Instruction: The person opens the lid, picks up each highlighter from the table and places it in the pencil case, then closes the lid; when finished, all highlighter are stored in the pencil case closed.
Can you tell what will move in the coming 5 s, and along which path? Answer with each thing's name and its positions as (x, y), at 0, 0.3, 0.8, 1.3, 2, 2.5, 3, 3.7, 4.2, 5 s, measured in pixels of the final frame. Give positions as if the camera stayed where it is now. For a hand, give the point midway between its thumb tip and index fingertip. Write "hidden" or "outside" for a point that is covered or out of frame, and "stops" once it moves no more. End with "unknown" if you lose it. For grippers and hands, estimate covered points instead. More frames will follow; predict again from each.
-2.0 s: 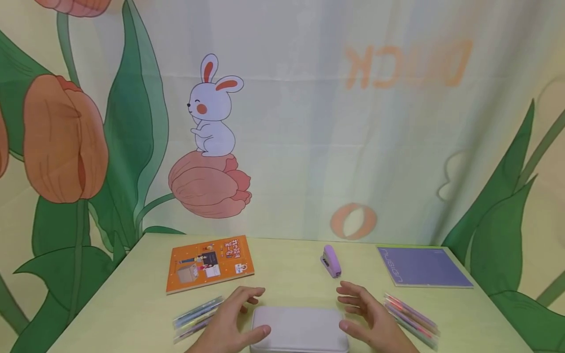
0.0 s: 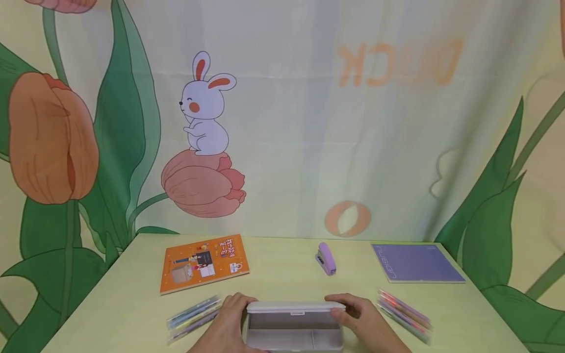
white pencil case: (295, 326) (295, 321) (295, 312) stops
pink highlighter: (405, 306) (405, 306) (405, 306) (405, 306) (405, 306) (405, 306) (401, 303) (409, 297) (405, 289) (344, 284)
right hand: (324, 292) (331, 289) (330, 286) (330, 282) (380, 261) (399, 285) (398, 292) (402, 290) (394, 281) (342, 278)

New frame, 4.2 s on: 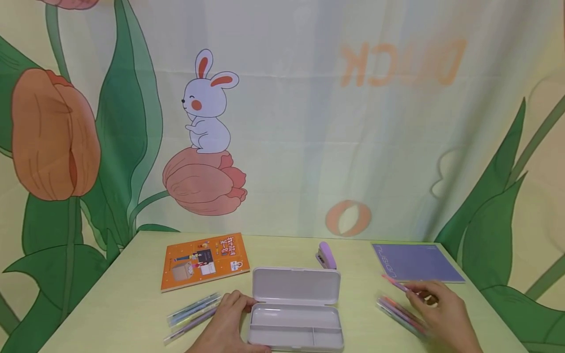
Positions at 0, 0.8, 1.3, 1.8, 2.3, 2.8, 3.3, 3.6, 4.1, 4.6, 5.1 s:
pink highlighter: (405, 288) (345, 283) (308, 295) (294, 324) stops
orange highlighter: (403, 311) (403, 311) (403, 311) (403, 311) (403, 311) (403, 311) (403, 311) (403, 311) (406, 310) (411, 304) (398, 290)
right hand: (394, 280) (342, 277) (310, 289) (307, 295) (319, 281) (366, 260) (395, 275) (396, 288) (399, 296) (403, 298) (386, 281)

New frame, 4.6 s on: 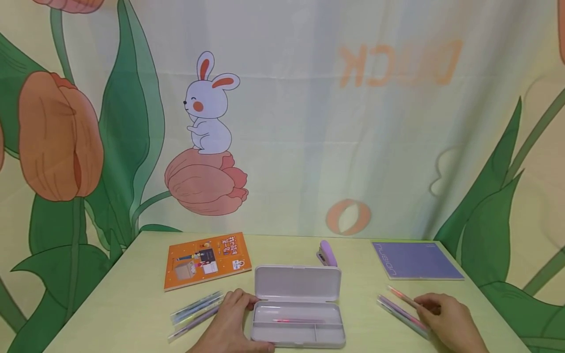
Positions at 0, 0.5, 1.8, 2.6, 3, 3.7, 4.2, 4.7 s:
orange highlighter: (411, 301) (397, 287) (295, 310) stops
right hand: (403, 295) (386, 279) (304, 295) (313, 284) (330, 270) (376, 266) (385, 285) (389, 296)

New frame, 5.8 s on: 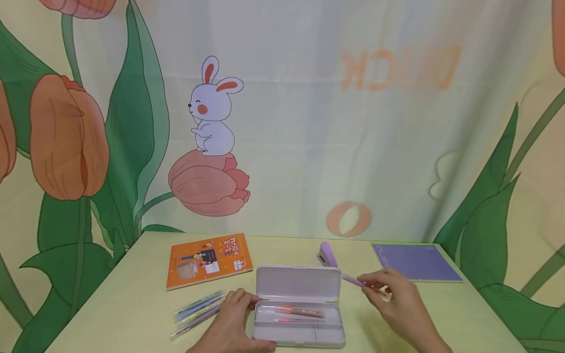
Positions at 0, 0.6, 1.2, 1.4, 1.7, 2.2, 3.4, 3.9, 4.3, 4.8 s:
purple-pink highlighter: (363, 285) (312, 291) (298, 313) stops
gray highlighter: (404, 319) (404, 319) (404, 319) (404, 319) (404, 319) hidden (401, 318) (402, 319) (402, 317) (397, 310)
right hand: (353, 277) (306, 284) (300, 285) (304, 282) (312, 275) (351, 259) (389, 308) (390, 310) (388, 307) (380, 297)

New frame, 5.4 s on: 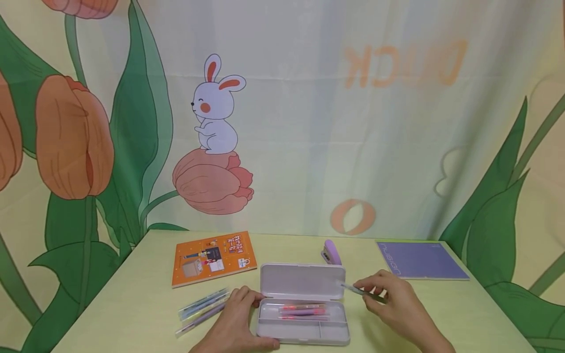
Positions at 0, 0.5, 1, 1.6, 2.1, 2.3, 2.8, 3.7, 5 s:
gray highlighter: (366, 294) (339, 292) (317, 299) (304, 309) (306, 315) stops
left hand: (275, 308) (275, 308) (275, 308) (275, 307) (275, 308) (275, 307) (275, 308) (271, 303) (222, 284)
right hand: (353, 284) (328, 284) (309, 289) (304, 296) (318, 290) (327, 289) (334, 301) (336, 307) (335, 306)

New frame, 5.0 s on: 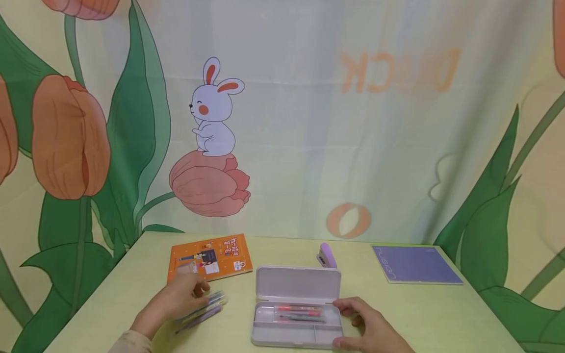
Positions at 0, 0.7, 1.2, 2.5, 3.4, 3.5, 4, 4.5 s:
green highlighter: (205, 299) (202, 299) (205, 289) (279, 311) (285, 335) stops
left hand: (217, 287) (213, 289) (217, 282) (279, 301) (291, 319) (291, 318) (267, 284) (243, 271)

